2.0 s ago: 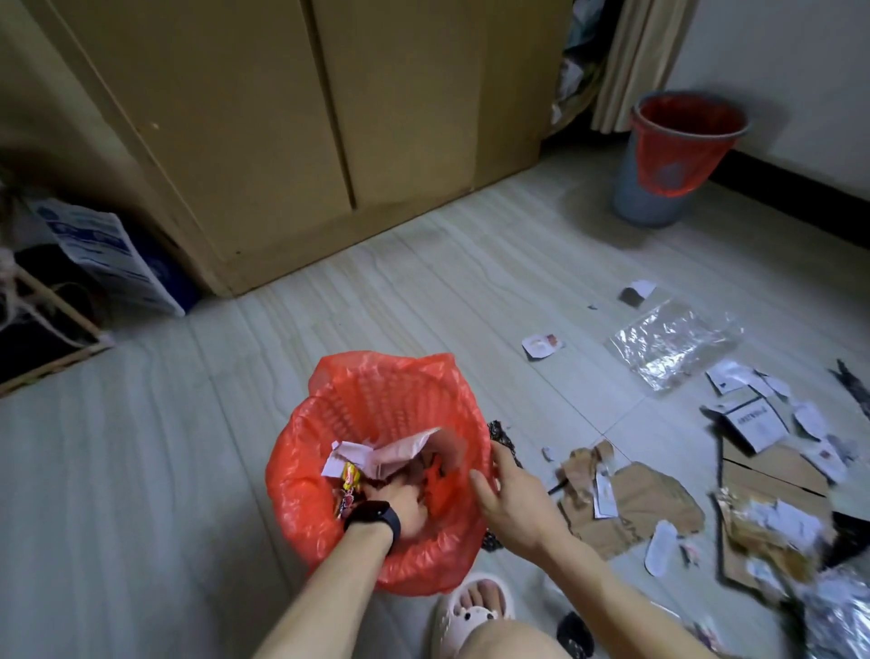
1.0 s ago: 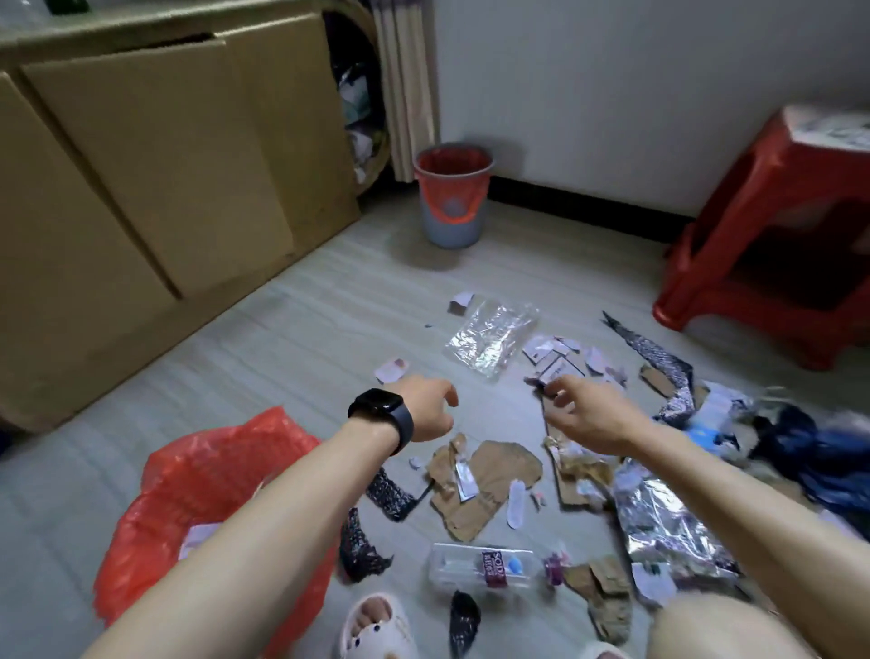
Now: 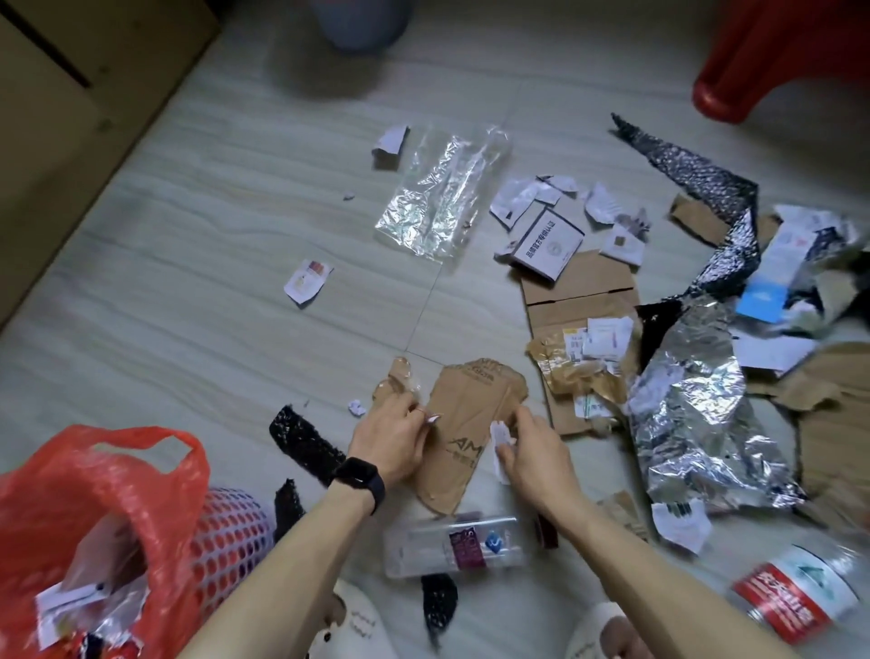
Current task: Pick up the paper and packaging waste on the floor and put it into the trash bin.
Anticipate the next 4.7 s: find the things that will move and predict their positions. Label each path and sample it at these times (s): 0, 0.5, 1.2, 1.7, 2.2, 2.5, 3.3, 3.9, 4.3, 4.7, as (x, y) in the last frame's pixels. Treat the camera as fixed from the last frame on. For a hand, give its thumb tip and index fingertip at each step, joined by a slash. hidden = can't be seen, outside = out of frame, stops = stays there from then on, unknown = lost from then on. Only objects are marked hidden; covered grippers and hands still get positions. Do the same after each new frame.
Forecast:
narrow white paper slip: (431, 420) (474, 460) (365, 447) outside outside hidden hidden hidden hidden hidden
rounded white paper strip: (500, 446) (586, 511) (551, 445) outside hidden hidden hidden hidden hidden hidden
torn brown cardboard with lettering: (464, 432) (467, 414) (454, 434) stops
left hand: (423, 433)/(419, 429) (476, 449)/(460, 457) (371, 422)/(345, 440) outside outside (212, 454)/(234, 401) (333, 341)/(335, 341) (300, 284)/(301, 284) (306, 285)/(297, 271) (311, 282)/(293, 287)
right hand: (498, 438)/(509, 423) (578, 504)/(585, 508) (534, 432)/(545, 440) outside (11, 556)/(22, 504) (332, 341)/(333, 319) (425, 352)/(429, 321) (371, 257)/(367, 239) (344, 206)/(336, 189) (354, 175)/(354, 174)

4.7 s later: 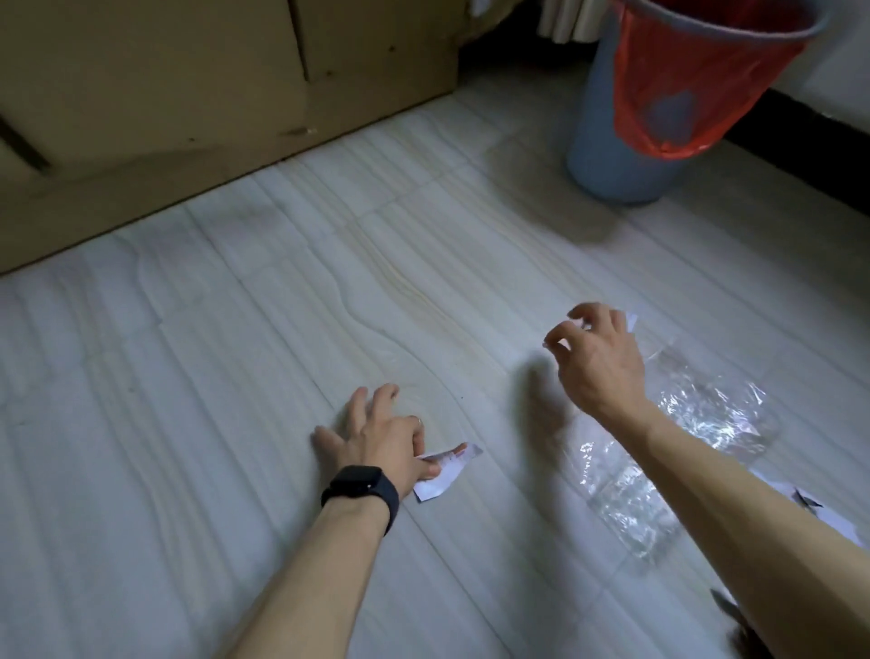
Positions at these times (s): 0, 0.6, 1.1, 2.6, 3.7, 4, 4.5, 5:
white paper scrap with orange print: (446, 469) (451, 471) outside hidden hidden hidden hidden hidden
folded white paper scrap: (625, 323) (519, 453) outside hidden hidden hidden hidden hidden
left hand: (435, 464)/(411, 460) (443, 475)/(416, 483) outside unknown
right hand: (556, 349)/(554, 346) (520, 534)/(518, 522) outside unknown

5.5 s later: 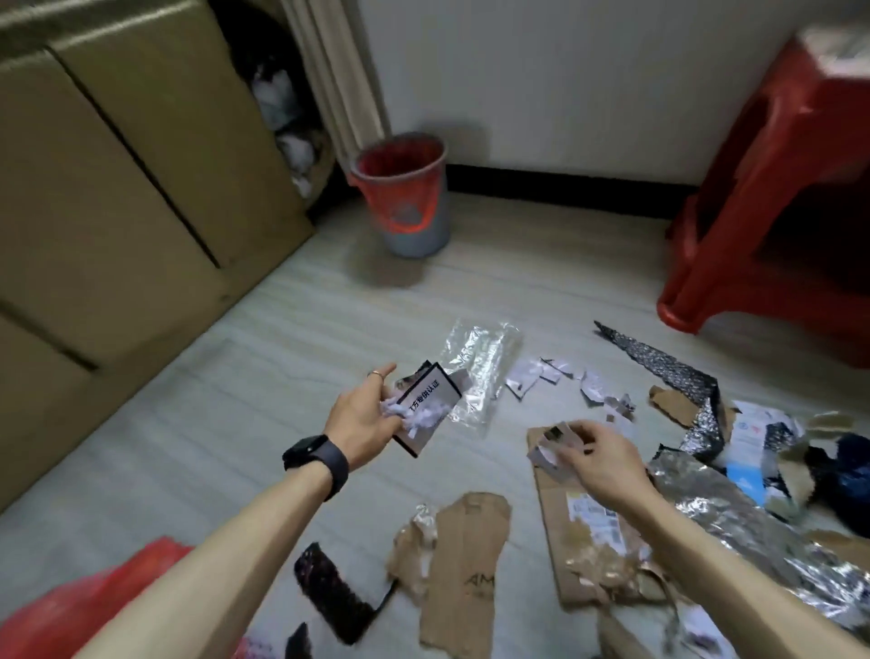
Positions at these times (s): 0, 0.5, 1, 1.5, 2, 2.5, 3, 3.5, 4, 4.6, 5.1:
white label scrap with black mark: (555, 450) (228, 525) outside hidden hidden hidden hidden hidden hidden hidden hidden
crumpled white paper: (412, 412) outside outside hidden hidden hidden hidden hidden hidden hidden hidden
white printed card with black edges: (427, 405) (44, 595) outside hidden hidden hidden hidden hidden hidden hidden hidden
bunch of torn white paper: (533, 374) (533, 374) (533, 374) (533, 374) (533, 374) (533, 374) (533, 374) (537, 377) (512, 407) (390, 435) outside
striped white paper scrap: (593, 387) (593, 387) (593, 387) (593, 387) (593, 387) (593, 387) (593, 387) (587, 383) (579, 388) (577, 408) (577, 408)
mesh trash bin with red liner: (95, 605) (95, 605) (95, 605) outside (144, 608) stops
left hand: (398, 413)/(397, 365) outside/(4, 595) outside outside/(142, 654) (291, 503)/(288, 419) (495, 467)/(507, 423) (532, 395)/(536, 368) (526, 393)/(531, 399) (510, 414)/(508, 413) (381, 437)/(381, 434) outside
right hand: (550, 438)/(554, 429) (239, 523)/(233, 528) outside/(94, 657) outside/(195, 628) (371, 498)/(381, 448) (638, 466)/(644, 435) (582, 400)/(596, 375) (605, 400)/(603, 405) (582, 391)/(592, 375) (505, 423)/(500, 426) outside

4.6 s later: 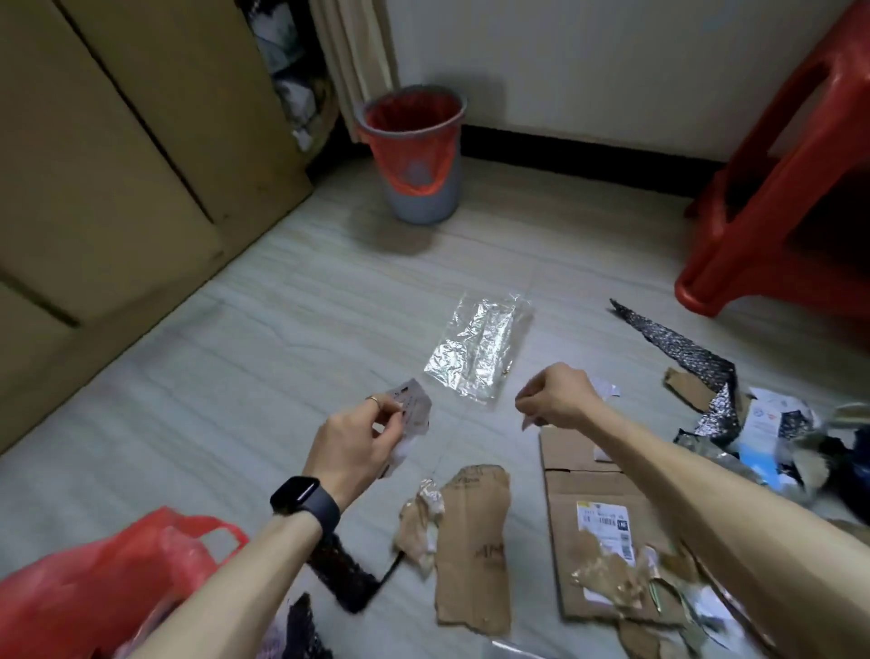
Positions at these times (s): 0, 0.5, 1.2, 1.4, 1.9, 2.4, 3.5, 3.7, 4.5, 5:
bunch of torn white paper: (406, 414) outside hidden hidden hidden hidden hidden hidden hidden hidden
striped white paper scrap: (606, 390) (606, 390) (606, 390) (606, 390) (598, 387) (538, 404) (474, 424) (390, 468) hidden hidden
square white scrap with brown mark: (604, 452) (604, 452) (604, 452) (604, 452) (606, 449) (605, 453) (589, 440) (518, 442) hidden hidden
left hand: (398, 417)/(397, 413) outside (448, 454)/(452, 435) (532, 453)/(532, 436) (574, 398)/(592, 371) (515, 435)/(508, 435) (479, 424)/(482, 423) (401, 464)/(403, 458) outside/(143, 594) (342, 653)/(334, 590)
right hand: (526, 405)/(520, 408) outside (597, 466)/(586, 429) (632, 475)/(633, 442) (603, 463)/(599, 443) (619, 466)/(603, 459) (602, 445)/(597, 439) (534, 440)/(514, 422) (312, 612)/(317, 577) outside

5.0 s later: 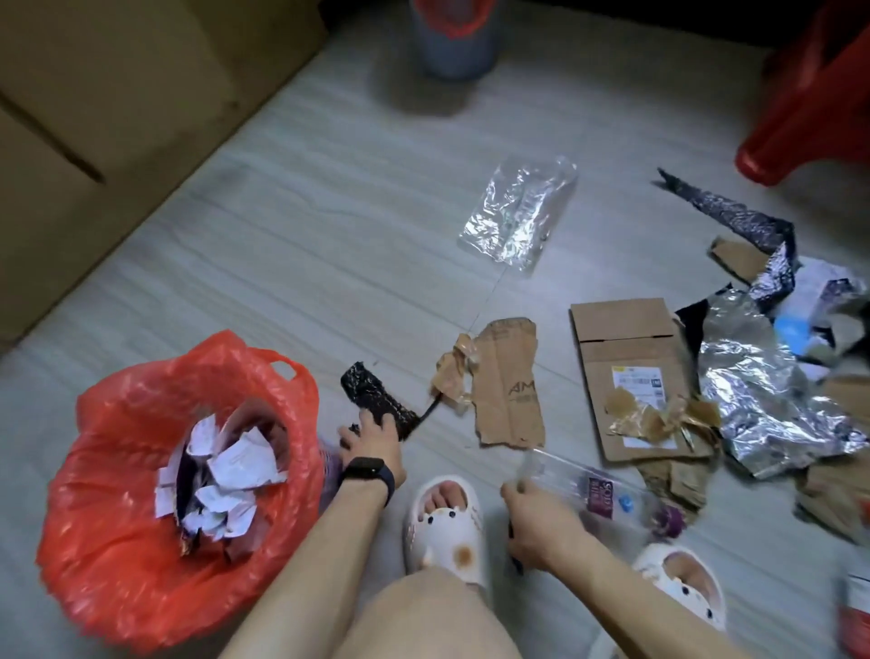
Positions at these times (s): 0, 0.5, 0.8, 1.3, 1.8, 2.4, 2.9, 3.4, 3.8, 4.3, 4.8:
clear plastic bag: (519, 211) (519, 211) (519, 211) (519, 211) (519, 211) (519, 211) (519, 211) (526, 200) (596, 193) (654, 163) (638, 269)
long black bubble wrap scrap: (378, 398) (380, 398) (392, 421) (391, 374) (176, 536) hidden hidden hidden hidden hidden hidden
jagged black bubble wrap scrap: hidden hidden hidden (384, 392) (168, 552) hidden hidden hidden hidden hidden hidden
small black plastic scrap: (517, 546) (523, 552) (515, 528) (469, 389) (194, 466) hidden hidden hidden hidden hidden hidden
left hand: (395, 461)/(385, 417) (375, 431)/(395, 395) (387, 427)/(395, 424) (376, 358)/(379, 339) (153, 469)/(135, 424) (474, 302)/(474, 258) (532, 274)/(520, 239) (542, 236)/(532, 243) (532, 220)/(548, 195) (546, 66)/(516, 30) (496, 226)/(480, 171)
right hand: (522, 534)/(510, 500) (541, 552)/(533, 515) (530, 517)/(528, 514) (474, 397)/(478, 406) (251, 470)/(228, 408) (642, 260)/(645, 225) (626, 352)/(625, 329) (597, 368)/(618, 337) (632, 257)/(658, 244) outside/(842, 126) (836, 231)/(842, 219)

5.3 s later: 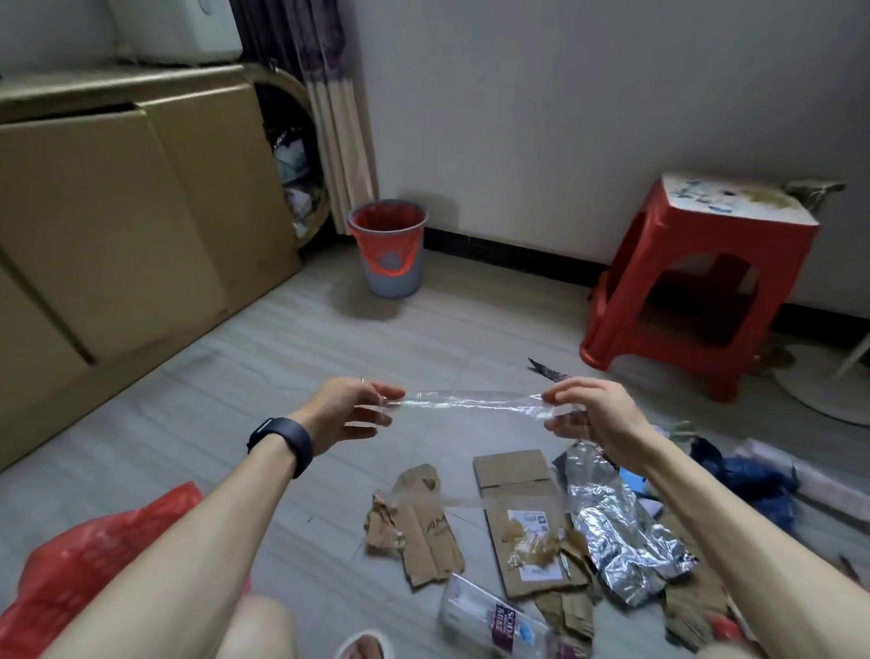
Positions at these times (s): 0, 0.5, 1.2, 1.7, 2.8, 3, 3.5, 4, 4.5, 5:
clear plastic bag: (472, 435) (453, 418) (448, 413) (450, 421) (455, 419) (452, 433) (460, 427) (457, 424) (454, 402) (455, 401)
left hand: (379, 395)/(403, 396) (386, 398)/(392, 377) (391, 397)/(380, 375) (378, 392)/(389, 382) (385, 390)/(387, 387) (379, 399)/(377, 371) (380, 385)/(391, 386) (376, 398)/(376, 384) (377, 405)/(374, 385) (380, 412)/(384, 395)
right hand: (556, 399)/(544, 399) (530, 398)/(526, 385) (526, 404)/(525, 382) (545, 400)/(526, 389) (529, 401)/(530, 376) (534, 397)/(523, 384) (541, 407)/(539, 373) (541, 391)/(519, 387) (533, 395)/(529, 386) (530, 407)/(535, 382)

